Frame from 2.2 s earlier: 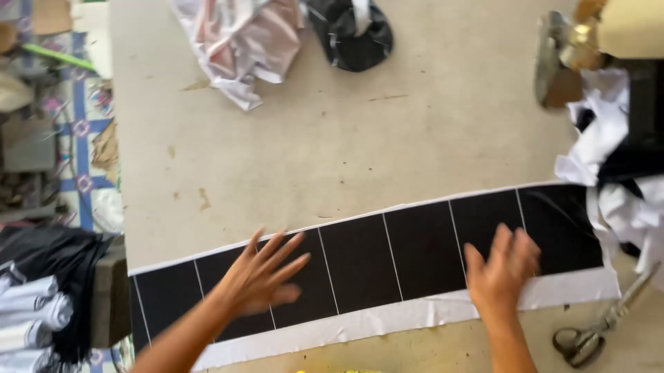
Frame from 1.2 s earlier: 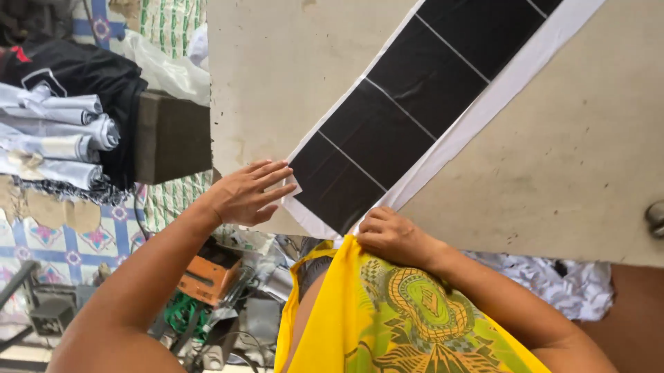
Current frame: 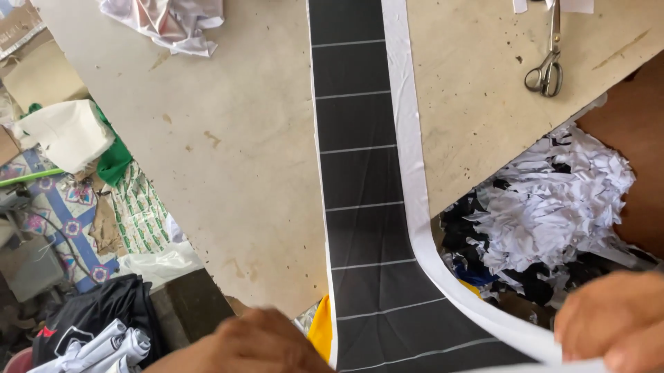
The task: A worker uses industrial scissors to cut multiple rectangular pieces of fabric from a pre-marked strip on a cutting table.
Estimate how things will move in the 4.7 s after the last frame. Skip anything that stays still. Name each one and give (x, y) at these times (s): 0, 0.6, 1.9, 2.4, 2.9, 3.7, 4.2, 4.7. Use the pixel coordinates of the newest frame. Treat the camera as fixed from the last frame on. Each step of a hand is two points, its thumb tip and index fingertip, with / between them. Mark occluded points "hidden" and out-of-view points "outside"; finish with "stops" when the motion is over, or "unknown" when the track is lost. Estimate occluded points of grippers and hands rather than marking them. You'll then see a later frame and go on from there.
black and white marked fabric strip: (368, 192) (370, 98) (358, 82) (356, 68) (357, 57) (375, 117) (381, 136) (367, 79)
right hand: outside/(605, 360) (411, 22)/(410, 4) outside outside (393, 12)/(392, 9) (434, 188)/(431, 184) (475, 220)/(470, 213) (423, 58)/(422, 61)

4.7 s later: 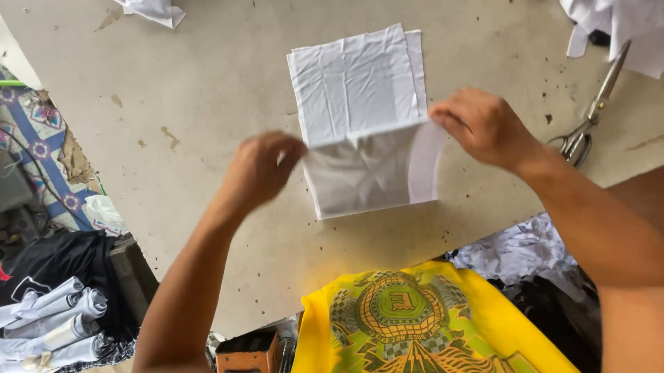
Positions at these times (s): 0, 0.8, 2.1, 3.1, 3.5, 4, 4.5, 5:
black and white marked fabric strip: (361, 130) (361, 104) (304, 100) (247, 170) (253, 182) (255, 192) stops
cream electric rotary fabric cutter: hidden hidden hidden (448, 221) (451, 218) (445, 203) (447, 212) (440, 204)
left hand: (298, 148)/(303, 154) (294, 67)/(293, 81) (246, 121)/(232, 108) (309, 202)/(272, 168) (326, 217)/(310, 200) (319, 221)/(314, 216) (317, 220)/(318, 215) (317, 218)/(319, 211)
right hand: (437, 118)/(435, 117) (410, 59)/(411, 49) (454, 5)/outside (443, 182)/(439, 177) (454, 266)/(466, 227) (461, 240)/(450, 238) (460, 248)/(445, 243) (445, 254)/(433, 242)

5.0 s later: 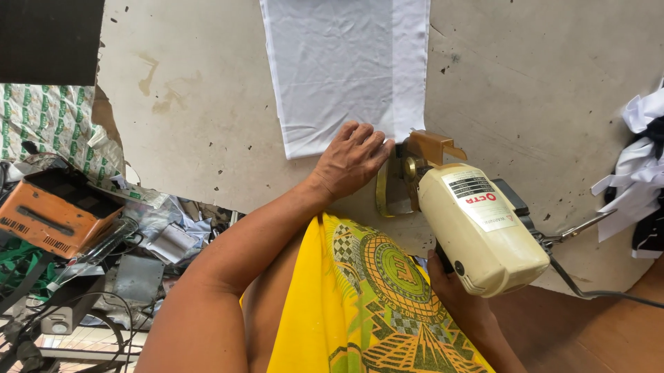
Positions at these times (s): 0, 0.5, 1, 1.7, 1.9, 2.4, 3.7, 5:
black and white marked fabric strip: (348, 67) (343, 64) (343, 58) (339, 60) (337, 60) (337, 54) (337, 50) (323, 40)
cream electric rotary fabric cutter: (472, 218) (471, 206) (480, 176) (485, 125) (488, 107) (493, 67) outside (536, 193)
left hand: (377, 145)/(389, 140) (376, 145)/(390, 140) (383, 148)/(386, 146) (382, 145)/(382, 148) (383, 145)/(380, 149) (406, 153)/(413, 124) (419, 153)/(416, 125) (366, 100)/(378, 36)
right hand: (436, 256)/(438, 241) (442, 248)/(438, 237) (427, 219)/(458, 196) (433, 183)/(439, 199) (436, 167)/(437, 188) (433, 139)/(430, 163) (446, 33)/(458, 32) (485, 218)/(523, 196)

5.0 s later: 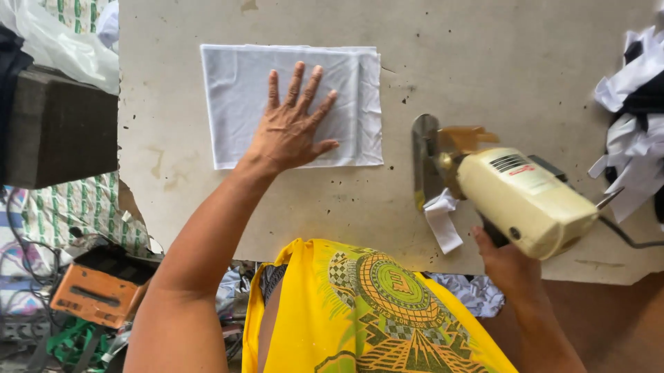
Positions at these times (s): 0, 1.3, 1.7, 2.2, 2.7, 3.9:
black and white marked fabric strip: (290, 106) (364, 127) (371, 135) (338, 172) (335, 174) (356, 175)
cream electric rotary fabric cutter: (508, 197) (611, 80) (611, 80) (611, 80) (611, 80) hidden
left hand: (338, 145)/(335, 91) (397, 149)/(387, 144) (213, 105)/(199, 96) (185, 166)/(181, 159) (192, 160)/(173, 145) (454, 215)/(444, 208)
right hand: (474, 227)/(506, 199) (436, 181)/(439, 166) (459, 191)/(466, 173) (461, 197)/(465, 186) (468, 155)/(474, 153) (477, 222)/(477, 222)

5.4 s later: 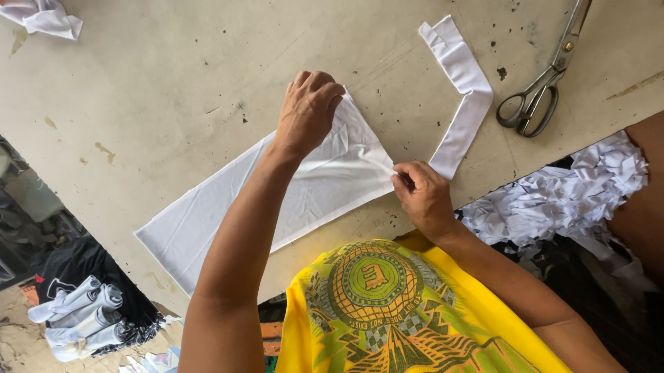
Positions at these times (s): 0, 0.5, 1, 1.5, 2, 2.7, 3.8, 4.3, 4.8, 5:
black and white marked fabric strip: (285, 192) (284, 192) (290, 187) (291, 183) (273, 192) (297, 179) (204, 244) (170, 251) (141, 252) (148, 253)
left hand: (339, 97)/(342, 93) (334, 98)/(332, 98) (331, 94)/(331, 92) (337, 89)/(336, 81) (340, 89)/(338, 80) (262, 169)/(259, 167) (153, 279)/(144, 272) (152, 270)/(143, 268) (143, 273)/(138, 270) (149, 270)/(141, 270)
right hand: (394, 175)/(397, 170) (391, 182)/(391, 176) (396, 189)/(394, 183) (400, 170)/(403, 161) (406, 170)/(409, 160) (379, 149)/(374, 141) (68, 166)/(40, 156) outside (61, 165)/(47, 149) (175, 163)/(163, 152)

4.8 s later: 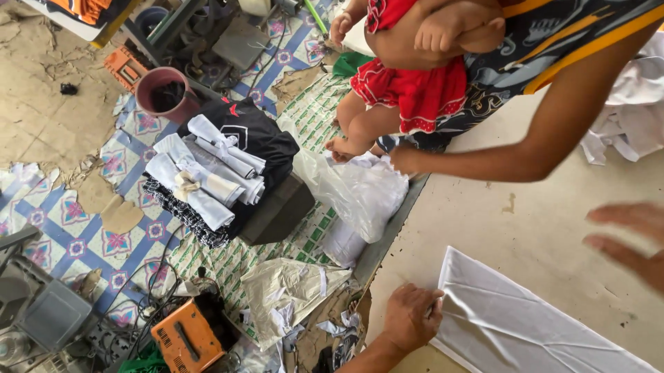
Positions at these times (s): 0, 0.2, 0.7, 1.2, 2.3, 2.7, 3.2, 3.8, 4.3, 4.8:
black and white marked fabric strip: (529, 326) (515, 325) (564, 363) (483, 352) (530, 352) (544, 359) (568, 358) outside stops
left hand: (438, 298)/(443, 295) (439, 300)/(442, 296) (444, 298)/(440, 287) (362, 298)/(354, 280) (399, 289)/(389, 271) (402, 284)/(404, 273) (625, 366)/outside outside outside outside
right hand: (592, 238)/(592, 219) (570, 293)/(576, 279) outside outside outside outside outside outside outside outside

